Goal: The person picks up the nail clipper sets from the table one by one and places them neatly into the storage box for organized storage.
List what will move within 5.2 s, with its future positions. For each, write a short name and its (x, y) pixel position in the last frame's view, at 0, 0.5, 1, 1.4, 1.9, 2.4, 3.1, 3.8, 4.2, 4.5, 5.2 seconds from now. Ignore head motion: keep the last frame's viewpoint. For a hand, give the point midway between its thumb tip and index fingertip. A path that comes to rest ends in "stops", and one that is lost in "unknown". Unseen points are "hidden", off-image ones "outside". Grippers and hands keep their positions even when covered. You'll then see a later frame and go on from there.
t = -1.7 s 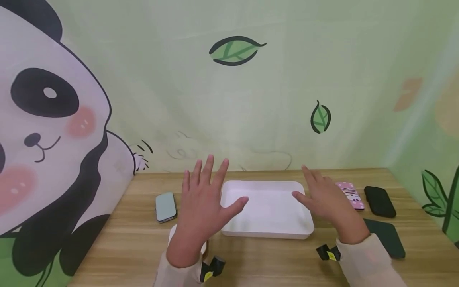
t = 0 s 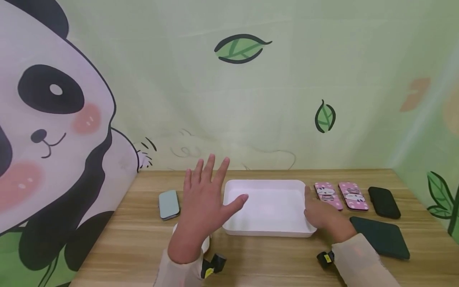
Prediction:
white and brown square case: (191, 238) (191, 238) (191, 238) (191, 238) (191, 238) (192, 238) (192, 239) (193, 238) (194, 237) (195, 233) (206, 218)

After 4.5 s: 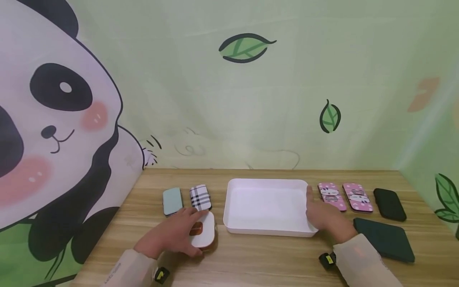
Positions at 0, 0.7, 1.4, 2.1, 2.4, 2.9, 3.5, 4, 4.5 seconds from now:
white and brown square case: (198, 230) (209, 215) (222, 208) (236, 201) (241, 199) (245, 198) stops
left hand: (206, 224) (214, 210) (226, 203) (240, 197) (246, 196) (249, 195) (251, 197) stops

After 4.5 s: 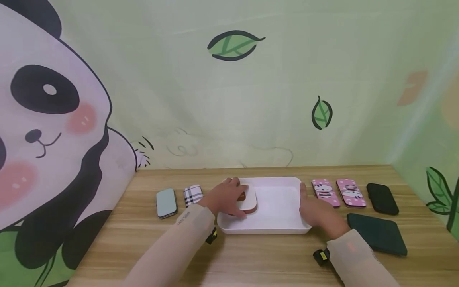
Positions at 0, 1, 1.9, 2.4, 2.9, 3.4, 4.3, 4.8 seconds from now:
left hand: (245, 197) (244, 197) (241, 196) (239, 192) (233, 191) (228, 189) (217, 187) (205, 189)

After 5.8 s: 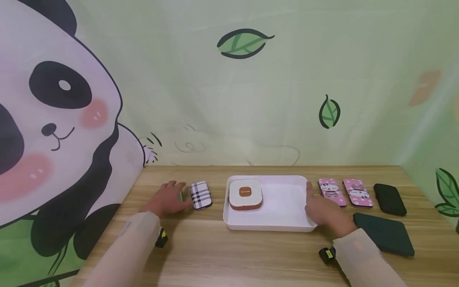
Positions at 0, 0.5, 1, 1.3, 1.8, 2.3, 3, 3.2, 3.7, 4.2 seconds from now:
mint green case: (174, 197) (174, 198) (175, 197) (176, 197) (176, 197) (184, 191) (208, 186) (215, 184) (234, 184) (255, 185)
left hand: (190, 189) (187, 194) (185, 195) (184, 194) (185, 194) (193, 189) (215, 184) (222, 183) (238, 183) (258, 185)

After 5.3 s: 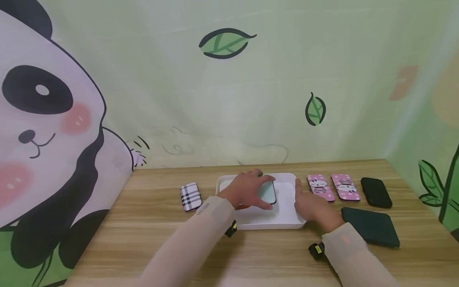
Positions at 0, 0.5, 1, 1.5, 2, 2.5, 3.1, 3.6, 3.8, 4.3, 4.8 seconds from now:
left hand: (268, 190) (269, 192) (267, 196) (265, 195) (265, 194) (261, 190) (242, 177) (221, 173) (213, 173) (202, 185) (199, 192)

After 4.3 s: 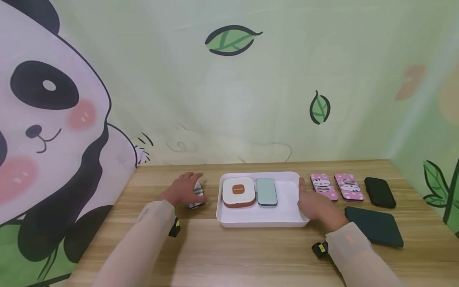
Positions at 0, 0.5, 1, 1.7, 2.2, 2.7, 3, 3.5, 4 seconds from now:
plaid case: (194, 194) (195, 194) (195, 193) (196, 193) (196, 192) (202, 181) (209, 179) (226, 177) (245, 177)
left hand: (205, 183) (202, 189) (202, 189) (203, 190) (203, 189) (207, 178) (214, 176) (230, 174) (246, 173)

